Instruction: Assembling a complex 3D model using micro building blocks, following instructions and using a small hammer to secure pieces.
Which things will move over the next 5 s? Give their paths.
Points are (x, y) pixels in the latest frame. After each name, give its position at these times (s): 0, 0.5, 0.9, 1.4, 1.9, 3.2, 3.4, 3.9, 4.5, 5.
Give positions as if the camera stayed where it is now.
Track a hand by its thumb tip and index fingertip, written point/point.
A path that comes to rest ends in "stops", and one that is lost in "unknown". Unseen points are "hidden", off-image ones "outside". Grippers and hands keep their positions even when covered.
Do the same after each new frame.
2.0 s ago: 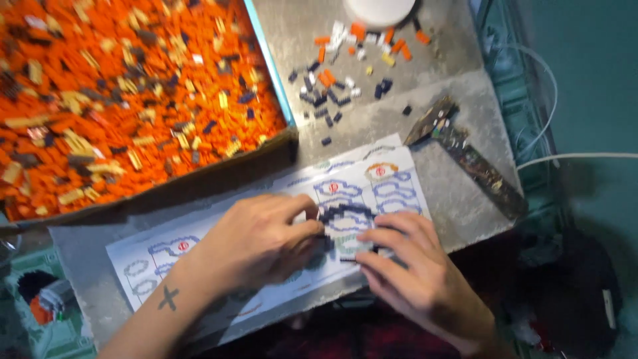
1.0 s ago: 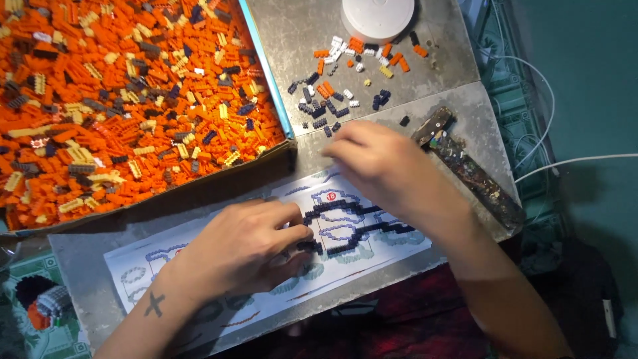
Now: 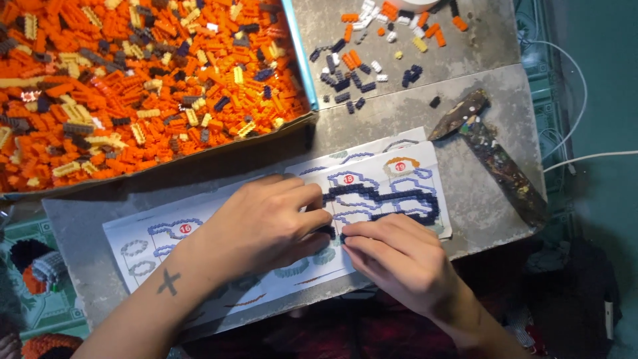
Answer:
navy brick outline ring: (377, 206) (374, 206) (375, 206) (377, 205) (377, 203) (357, 204) (358, 188) (347, 199) (342, 193) (341, 205)
left hand: (318, 237)/(314, 223) (318, 235)/(311, 225) (319, 233)/(310, 226) (323, 239)/(317, 222) (331, 235)/(317, 227) (298, 189)/(288, 193) (307, 193)/(293, 180) (356, 231)/(340, 184) (343, 226)/(331, 193) (327, 237)/(331, 192)
right hand: (349, 249)/(351, 243) (343, 247)/(341, 240) (341, 254)/(337, 238) (355, 250)/(353, 239) (354, 248)/(351, 240) (377, 231)/(373, 200) (368, 215)/(378, 182) (387, 66)/(382, 53) (445, 8)/outside (321, 127)/(323, 123)

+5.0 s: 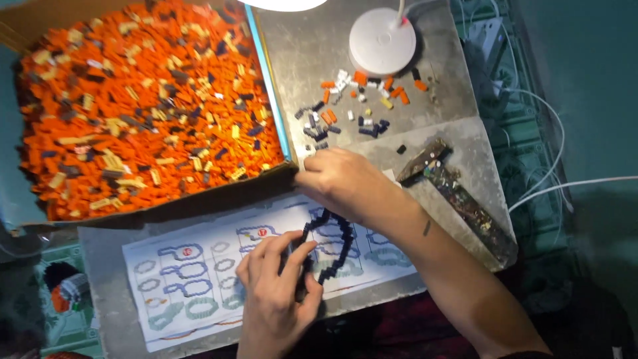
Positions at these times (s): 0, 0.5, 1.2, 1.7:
navy brick outline ring: (324, 254) (325, 253) (300, 266) (276, 265)
left hand: (312, 283)/(315, 243) (312, 281)/(318, 246) (282, 284)/(300, 255) (332, 281)/(333, 258)
right hand: (308, 188)/(309, 185) (397, 238)/(390, 219) (400, 234)/(399, 220) (395, 240)/(398, 230)

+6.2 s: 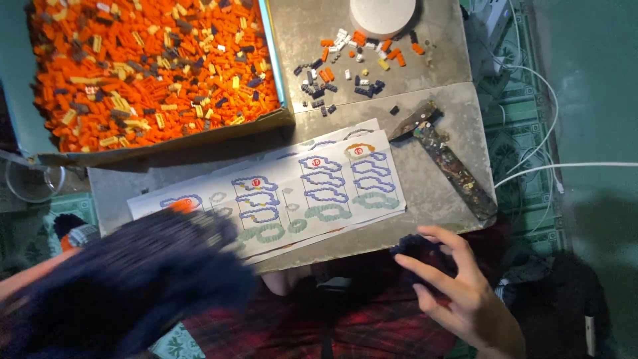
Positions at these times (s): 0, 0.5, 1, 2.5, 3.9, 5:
navy brick outline ring: (424, 249) (449, 237) (451, 218) hidden hidden hidden
large navy brick model: (140, 284) (243, 245) (252, 246) (302, 238) (279, 228) (251, 232)
left hand: (84, 280)/(107, 245) (239, 296)/(192, 215) (223, 298)/(189, 234) (297, 292)/(276, 235) (270, 280)/(252, 249) (216, 276)/(194, 266)
right hand: (417, 296)/(399, 262) (436, 274)/(424, 242) (439, 253)/(427, 223) (340, 303)/(293, 275) (306, 295)/(253, 269) (273, 296)/(257, 281)

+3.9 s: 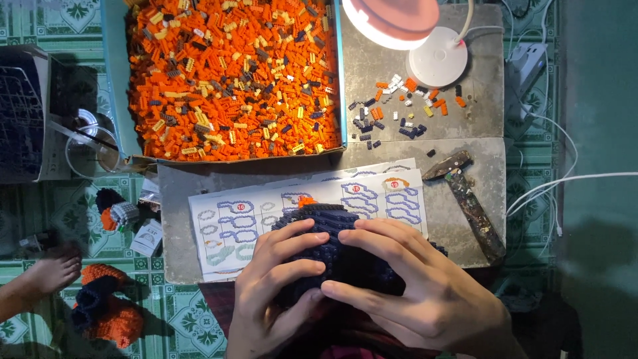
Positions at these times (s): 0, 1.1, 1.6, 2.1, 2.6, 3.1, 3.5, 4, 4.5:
large navy brick model: (344, 254) (318, 252) (313, 252) (312, 254) (311, 263) (336, 268) (336, 264) (329, 257) (325, 260)
small worn hammer: (469, 200) (469, 200) (469, 200) (469, 200) (469, 200) (472, 202) (474, 200) (503, 283) (393, 321)
left hand: (331, 293)/(324, 268) (282, 280)/(271, 271) (282, 280)/(269, 269) (276, 284)/(238, 244) (278, 274)/(286, 240) (286, 280)/(291, 257) (312, 305)/(292, 260) (310, 298)/(290, 251) (311, 300)/(289, 250)
right hand: (358, 309)/(327, 285) (333, 306)/(323, 293) (330, 309)/(319, 293) (333, 309)/(322, 292) (336, 318)/(321, 297) (471, 239)/(481, 205) (488, 242)/(486, 201) (560, 320)/(527, 305) outside/(408, 342)

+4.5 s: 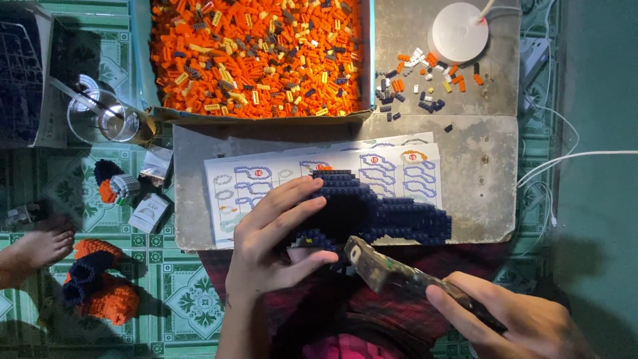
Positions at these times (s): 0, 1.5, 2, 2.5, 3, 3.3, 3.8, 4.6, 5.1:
small worn hammer: (417, 282) (388, 270) (390, 242) (390, 228) (408, 222) (414, 222) (435, 223) (445, 227) (447, 267)
left hand: (341, 257)/(323, 202) (334, 246)/(311, 184) stops
right hand: (462, 318)/(435, 300) (419, 293)/(402, 274) (427, 275)/(413, 258) (429, 271)/(415, 243) (444, 269)/(437, 243) (453, 281)/(443, 249) (460, 277)/(459, 247) (466, 278)/(461, 252) (466, 311)/(464, 297)

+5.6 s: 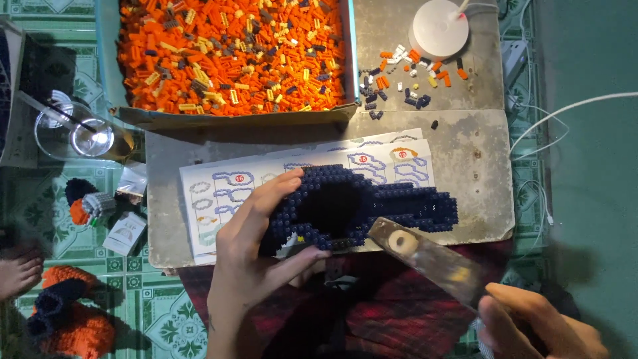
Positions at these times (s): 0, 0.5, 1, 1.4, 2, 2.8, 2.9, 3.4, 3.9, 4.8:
large navy brick model: (351, 206) (365, 233) (367, 236) (365, 231) (363, 238) (363, 235) (362, 236) stops
small worn hammer: (449, 273) (432, 276) (418, 275) (391, 278) (396, 275) (411, 265) (427, 271) (413, 270) (419, 262) (411, 252)
left hand: (327, 254)/(298, 185) (337, 272)/(311, 207) (341, 274)/(310, 206) (329, 265)/(277, 219) (341, 274)/(312, 206) (343, 279)/(309, 196) (340, 277)/(309, 197) (342, 275)/(319, 214) (342, 281)/(317, 217) (346, 281)/(321, 216)
right hand: (477, 312)/(480, 300) (469, 317)/(464, 301) (450, 313)/(455, 299) (420, 315)/(431, 302) (442, 310)/(429, 299) (449, 297)/(466, 318) (462, 306)/(471, 319) (441, 313)/(437, 300) (458, 294)/(466, 320) (441, 303)/(433, 286)

